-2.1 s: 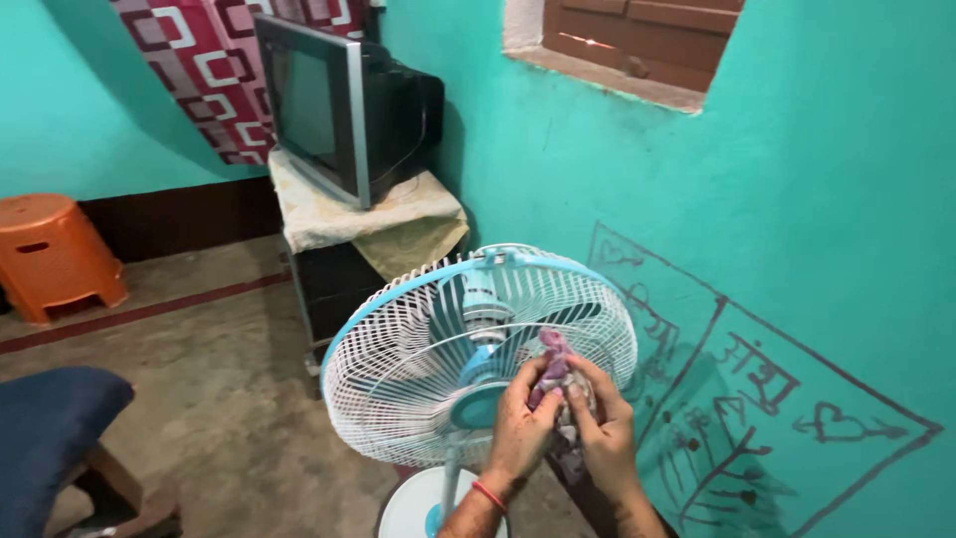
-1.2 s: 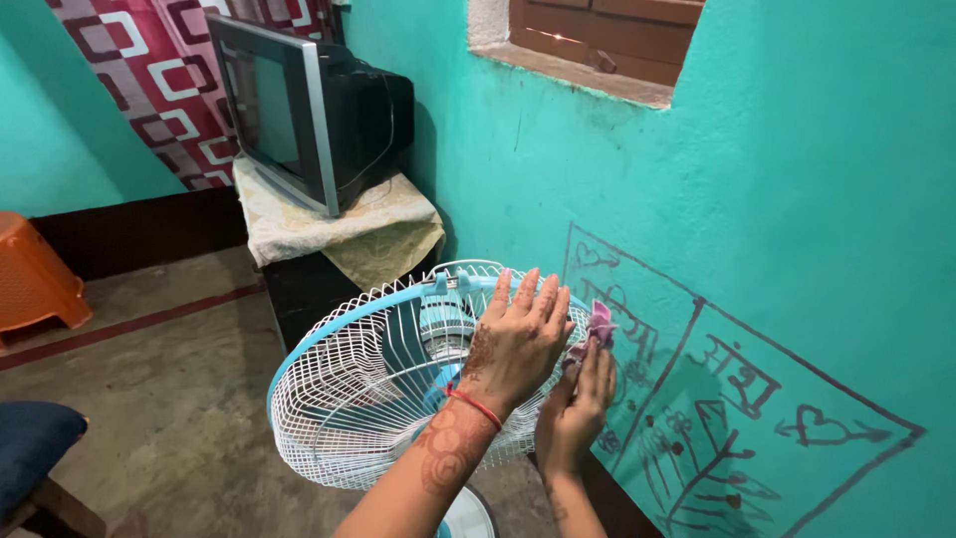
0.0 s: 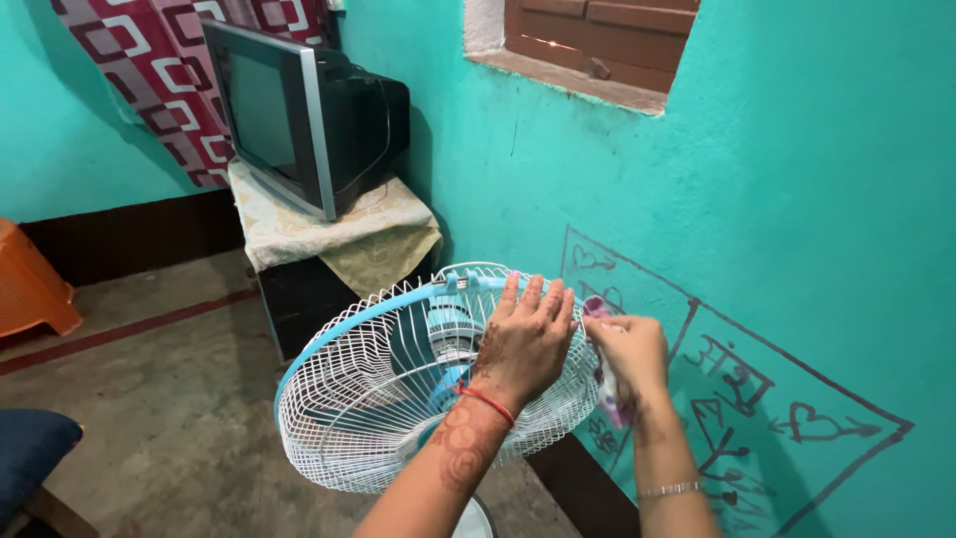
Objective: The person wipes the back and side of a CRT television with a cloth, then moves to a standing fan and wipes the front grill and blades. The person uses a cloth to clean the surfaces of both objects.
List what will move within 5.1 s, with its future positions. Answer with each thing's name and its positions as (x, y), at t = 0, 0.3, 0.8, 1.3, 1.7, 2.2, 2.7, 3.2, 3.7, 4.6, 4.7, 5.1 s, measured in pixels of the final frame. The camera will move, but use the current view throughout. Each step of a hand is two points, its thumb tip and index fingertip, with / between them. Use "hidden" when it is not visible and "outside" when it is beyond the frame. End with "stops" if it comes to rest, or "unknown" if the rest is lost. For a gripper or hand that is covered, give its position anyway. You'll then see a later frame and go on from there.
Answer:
pink and white patterned cloth: (605, 359) (590, 382) (590, 348) (627, 377) (606, 361) (568, 394) (607, 400) (589, 395) (559, 416) (606, 413) (601, 418) (580, 414)
left hand: (572, 324)/(565, 290) (571, 325)/(564, 289) (572, 325)/(567, 291) (557, 337)/(573, 298) (555, 346)/(583, 311) (555, 347)/(582, 310) (512, 395)/(556, 366) (495, 426)/(532, 390) (475, 440)/(509, 402) (480, 429)/(522, 400) stops
right hand: (586, 319)/(592, 324) (584, 354)/(591, 353) (600, 342)/(601, 317) (637, 368)/(646, 353) (605, 370)/(610, 353) (539, 416)/(568, 392) (626, 383)/(621, 353) (574, 408)/(607, 382) (513, 440)/(558, 408) (605, 406)/(606, 398) (607, 405)/(606, 401) (574, 411)/(568, 411)

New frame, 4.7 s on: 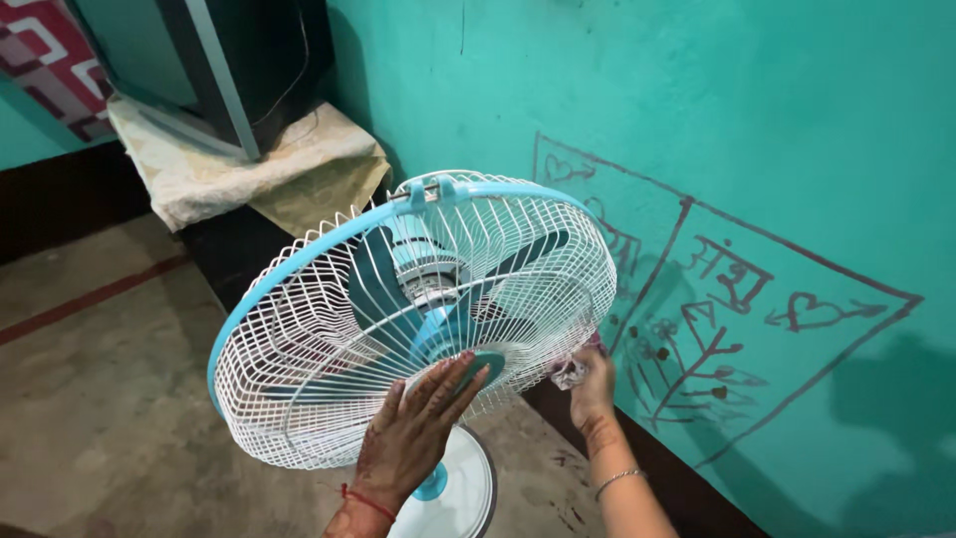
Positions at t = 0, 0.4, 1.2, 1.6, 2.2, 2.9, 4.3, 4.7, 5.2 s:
pink and white patterned cloth: (575, 363) (552, 363) (560, 374) (550, 382) (510, 378) (510, 390) (488, 395) (481, 402) (478, 392)
left hand: (436, 404)/(482, 368) (434, 406)/(476, 366) (438, 414)/(473, 376) (435, 416)/(469, 375) (427, 422)/(463, 381) (415, 419)/(459, 381) (401, 427)/(444, 389) (399, 440)/(441, 394) (393, 444)/(431, 401)
right hand: (581, 349)/(580, 345) (546, 360)/(540, 360) (563, 380)/(576, 360) (555, 378)/(553, 368) (484, 402)/(499, 378) (517, 389)/(527, 366) (482, 402)/(490, 382) (477, 416)/(484, 384) (469, 396)/(475, 371)

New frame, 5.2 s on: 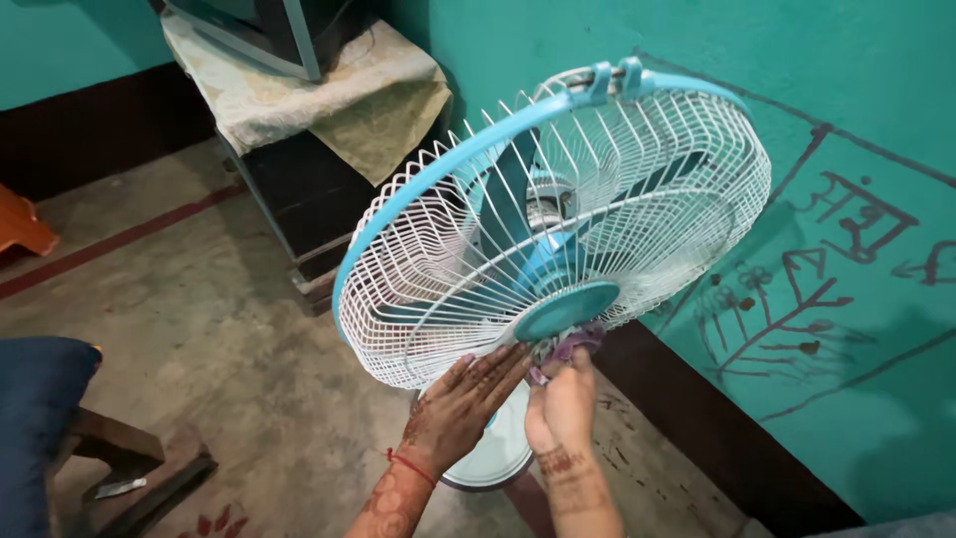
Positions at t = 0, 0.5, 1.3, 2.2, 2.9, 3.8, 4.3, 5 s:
pink and white patterned cloth: (565, 353) (514, 392) (522, 367) (480, 380) (490, 368) (415, 392) (435, 388) (473, 381)
left hand: (479, 397)/(524, 358) (438, 388)/(483, 359) (421, 397)/(473, 359) (416, 388)/(455, 355) (437, 395)/(453, 355) (415, 410)/(391, 398) (449, 386)/(429, 361) (466, 391)/(474, 372)
right hand: (554, 356)/(562, 331) (511, 395)/(521, 371) (515, 374)/(513, 345) (472, 378)/(477, 372) (506, 364)/(504, 348) (529, 345)/(593, 310) (518, 319)/(570, 270) (535, 334)/(557, 277)

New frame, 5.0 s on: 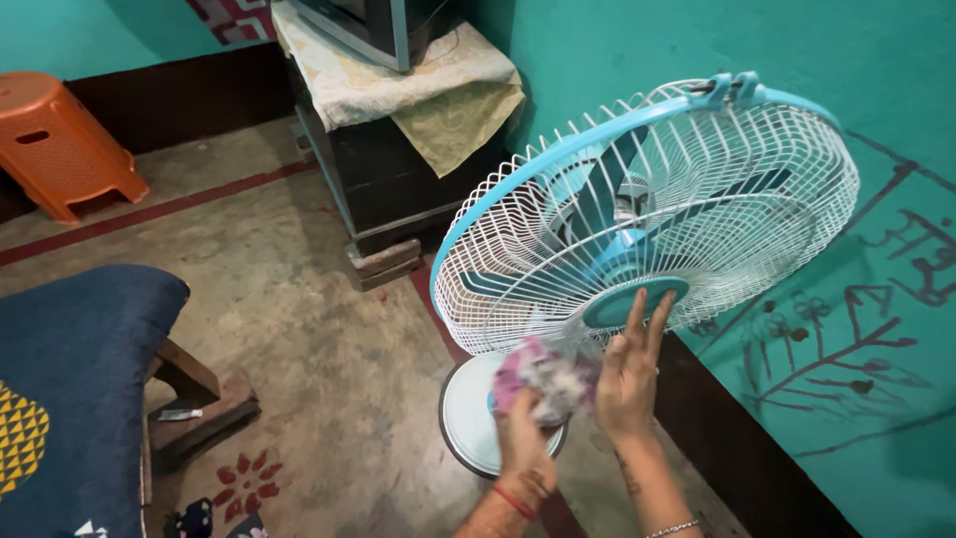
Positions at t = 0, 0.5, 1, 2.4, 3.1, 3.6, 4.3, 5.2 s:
pink and white patterned cloth: (541, 380) (481, 361) (520, 356) (487, 256) (669, 197) (605, 216) (643, 258) (723, 325)
left hand: (534, 388)/(542, 372) (481, 359)/(470, 336) (529, 359)/(500, 340) (499, 318)/(479, 242) (477, 248)/(476, 204) (483, 270)/(484, 214) (565, 231)/(567, 175) (551, 219)/(555, 173)
right hand: (620, 338)/(645, 289) (597, 338)/(635, 295) (607, 355)/(620, 305) (611, 336)/(647, 292) (603, 214)/(676, 163) (551, 263)/(531, 228) (614, 280)/(599, 266) (715, 327)/(752, 314)

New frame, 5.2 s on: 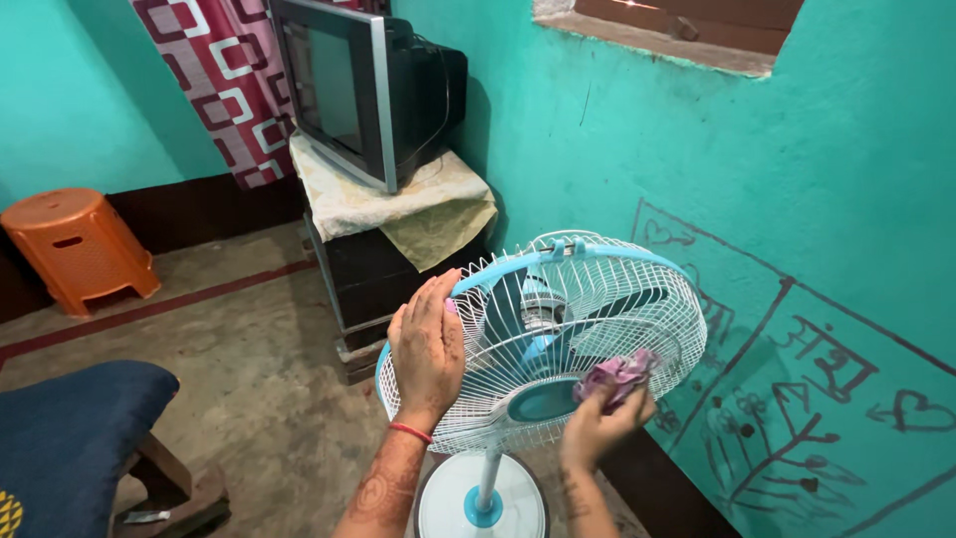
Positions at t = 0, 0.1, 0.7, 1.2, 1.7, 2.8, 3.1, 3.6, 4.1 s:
pink and white patterned cloth: (615, 377) (601, 382) (530, 345) (536, 360) (585, 389) (562, 377) (582, 373) (590, 394) (526, 425)
left hand: (452, 307)/(455, 274) (450, 307)/(453, 274) (449, 310)/(446, 273) (453, 313)/(453, 274) (449, 314)/(448, 275) (523, 383)/(534, 341) (513, 385)/(523, 346) (511, 385)/(524, 349) (487, 389)/(519, 352)
right hand: (608, 379)/(637, 365) (587, 378)/(618, 372) (517, 367)/(548, 346) (525, 383)/(534, 351) (563, 394)/(595, 378) (531, 390)/(540, 366) (575, 387)/(577, 365) (562, 406)/(594, 386) (511, 427)/(528, 412)

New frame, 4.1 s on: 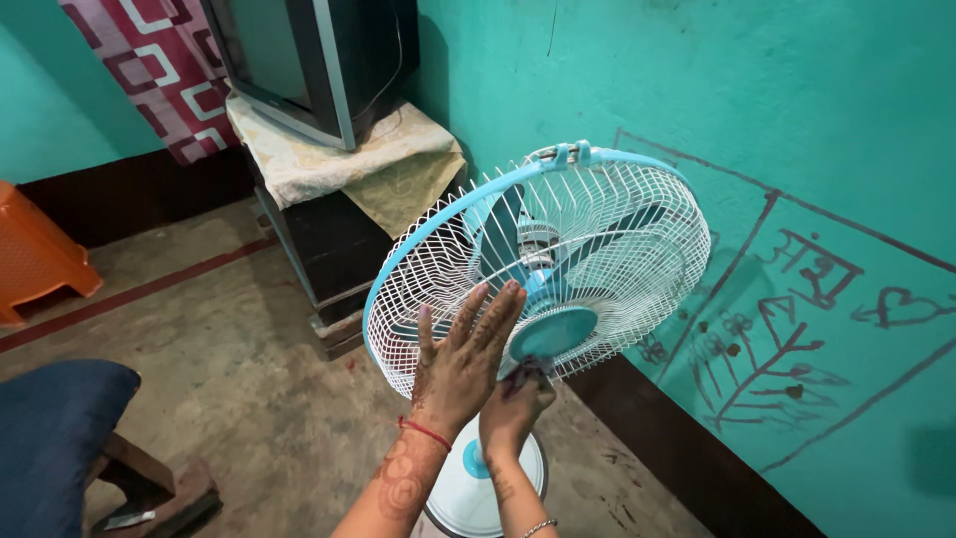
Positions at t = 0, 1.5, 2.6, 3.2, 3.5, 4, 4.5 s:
pink and white patterned cloth: (524, 377) (554, 330) (520, 375) (546, 338) (604, 276) (525, 170) (511, 231)
left hand: (485, 337)/(519, 293) (505, 345)/(522, 303) (488, 359)/(523, 316) (498, 337)/(525, 305) (589, 316)/(590, 252) (525, 223)/(535, 159) (508, 216)/(523, 190)
right hand: (509, 380)/(525, 364) (522, 364)/(540, 329) (570, 364)/(532, 328) (612, 306)/(554, 295) (652, 265)/(593, 239) (627, 164)/(629, 148) (594, 152)/(629, 149)

